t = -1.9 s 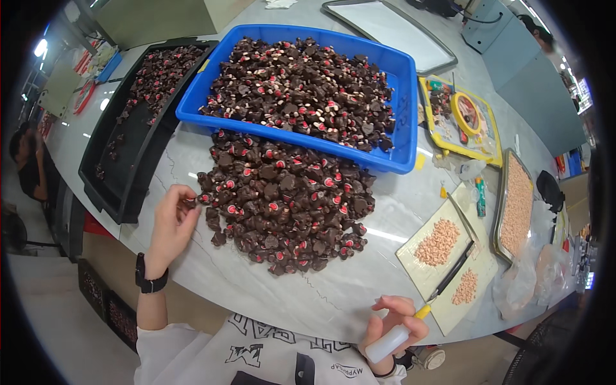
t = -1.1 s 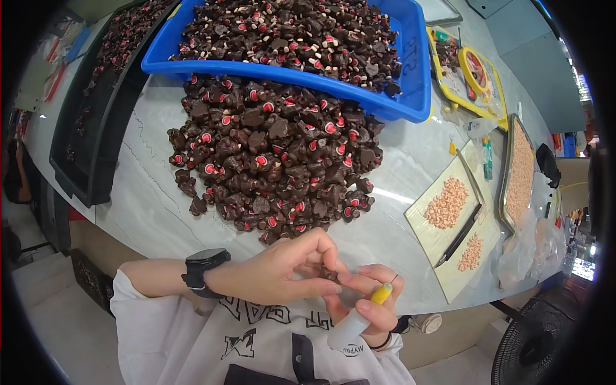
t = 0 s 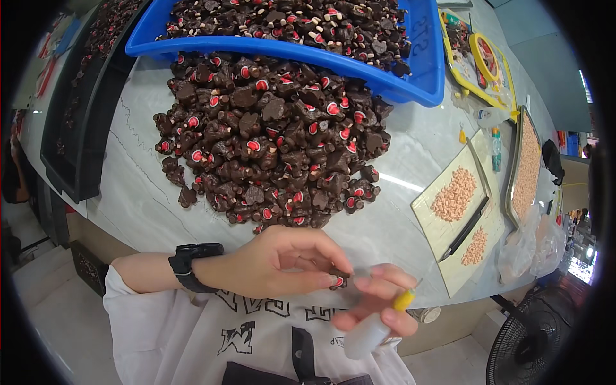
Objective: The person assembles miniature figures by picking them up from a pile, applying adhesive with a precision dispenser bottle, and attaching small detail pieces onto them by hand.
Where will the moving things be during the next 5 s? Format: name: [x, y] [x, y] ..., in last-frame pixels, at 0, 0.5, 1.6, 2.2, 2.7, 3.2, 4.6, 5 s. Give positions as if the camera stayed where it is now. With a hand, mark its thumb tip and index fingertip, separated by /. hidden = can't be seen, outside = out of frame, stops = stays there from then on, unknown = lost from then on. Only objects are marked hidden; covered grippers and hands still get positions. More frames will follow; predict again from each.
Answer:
glue bottle with yellow cap: [372, 329] [391, 329] [384, 329] [389, 327] [474, 289] [464, 275] [470, 288] [380, 286]
brown miniature figure with red mouth: [338, 279] [342, 270] [340, 270] [343, 271] [328, 284] [324, 287] [330, 285] [333, 294]
left hand: [324, 283]/[340, 266] [321, 284]/[327, 268] [320, 283]/[326, 267] [319, 285]/[326, 269] [313, 301]/[338, 266] [310, 298]/[334, 276] [317, 297]/[340, 271] [323, 303]/[357, 256]
right hand: [329, 307]/[379, 305] [385, 346]/[373, 297] [380, 338]/[361, 298] [382, 332]/[367, 293] [468, 269]/[485, 278] [459, 264]/[474, 266] [460, 265]/[479, 271] [346, 268]/[380, 264]

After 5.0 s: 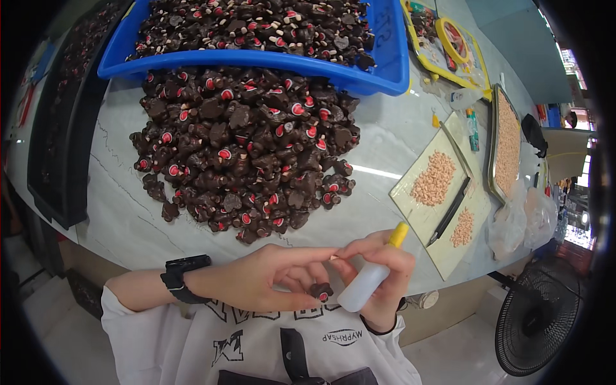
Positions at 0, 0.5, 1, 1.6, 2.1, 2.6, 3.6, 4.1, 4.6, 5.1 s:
glue bottle with yellow cap: [368, 279] [360, 290] [377, 299] [376, 292] [397, 288] [350, 281] [394, 293] [368, 279] [357, 300] [363, 292]
brown miniature figure with red mouth: [321, 292] [323, 290] [324, 288] [322, 283] [324, 280] [320, 265] [324, 276] [322, 280] [317, 269] [318, 268]
tiny peach detail piece: [333, 257] [334, 254] hidden hidden hidden hidden [357, 278] [334, 262] [332, 271] [330, 266]
right hand: [332, 265]/[364, 257] [336, 260]/[362, 269] [330, 276]/[369, 277] [326, 295]/[372, 273] [351, 278]/[397, 266] [331, 266]/[347, 257] [351, 279]/[397, 269] [332, 266]/[367, 255] [329, 273]/[359, 277] [321, 291]/[352, 271]

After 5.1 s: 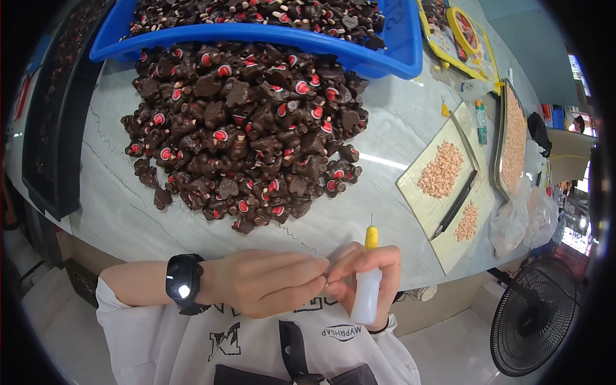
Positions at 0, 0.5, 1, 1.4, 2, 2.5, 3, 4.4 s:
glue bottle with yellow cap: [368, 287] [455, 220] [397, 317] [376, 310] [372, 300] [437, 297] [457, 262] [401, 308]
brown miniature figure with red mouth: [320, 260] [322, 258] [324, 281] [320, 281] [323, 279] hidden hidden hidden
brown miniature figure with red mouth: hidden hidden hidden hidden hidden hidden [131, 130] [328, 258]
tiny peach detail piece: hidden hidden [350, 304] [327, 292] hidden hidden hidden hidden
left hand: [304, 286]/[318, 276] [306, 266]/[332, 241] [311, 285]/[339, 268] [317, 270]/[339, 272] [317, 277]/[338, 267] [193, 47]/outside [137, 135]/[137, 122] [316, 281]/[334, 243]
right hand: [323, 285]/[357, 264] [446, 202]/[464, 199] [350, 305]/[390, 304] [333, 295]/[356, 299] [336, 290]/[366, 284] [414, 289]/[447, 266] [435, 280]/[440, 264] [416, 321]/[371, 278]

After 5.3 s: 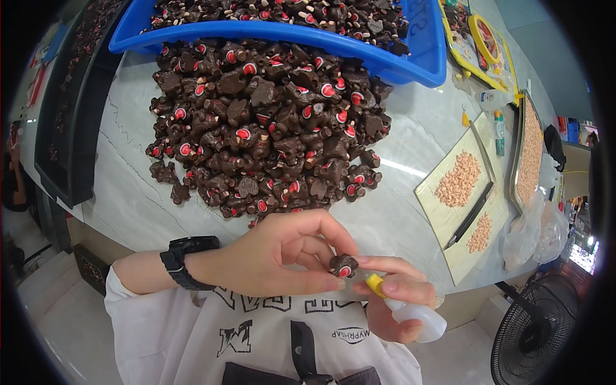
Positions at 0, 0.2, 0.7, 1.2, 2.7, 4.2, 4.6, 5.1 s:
glue bottle with yellow cap: [410, 315] [412, 315] [483, 274] [470, 273] [477, 271] [395, 296] [393, 297] [376, 299]
brown miniature figure with red mouth: [344, 267] [341, 261] [339, 270] [341, 276] [334, 278] [338, 292] [340, 286] [341, 284]
left hand: [329, 287]/[349, 249] [327, 282]/[342, 246] [323, 288]/[339, 254] [325, 293]/[346, 263] [326, 297]/[346, 269] [328, 306]/[361, 265] [334, 305]/[360, 268] [333, 299]/[361, 259]
right hand: [422, 323]/[386, 282] [424, 326]/[389, 285] [469, 243]/[494, 245] [447, 239]/[476, 244] [472, 253]/[484, 257] [359, 268]/[396, 271] [357, 261]/[388, 267] [355, 262]/[377, 268]

